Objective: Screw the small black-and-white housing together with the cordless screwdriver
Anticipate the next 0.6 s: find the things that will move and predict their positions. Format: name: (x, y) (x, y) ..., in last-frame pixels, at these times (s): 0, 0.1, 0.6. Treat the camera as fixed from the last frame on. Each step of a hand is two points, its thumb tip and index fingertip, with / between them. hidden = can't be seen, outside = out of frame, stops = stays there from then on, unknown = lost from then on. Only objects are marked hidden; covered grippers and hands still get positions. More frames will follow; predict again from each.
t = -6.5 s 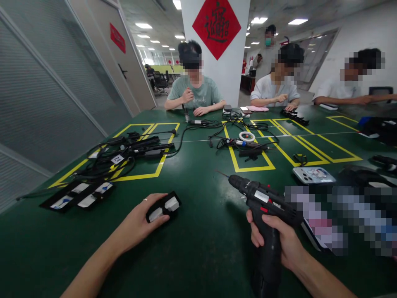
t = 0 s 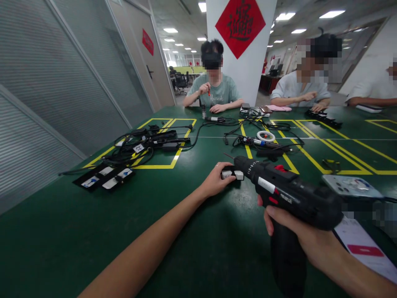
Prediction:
black cordless screwdriver: (285, 201) (286, 199) (305, 214)
right hand: (270, 204)/(263, 203) (271, 204)/(265, 201) (287, 209)/(275, 221)

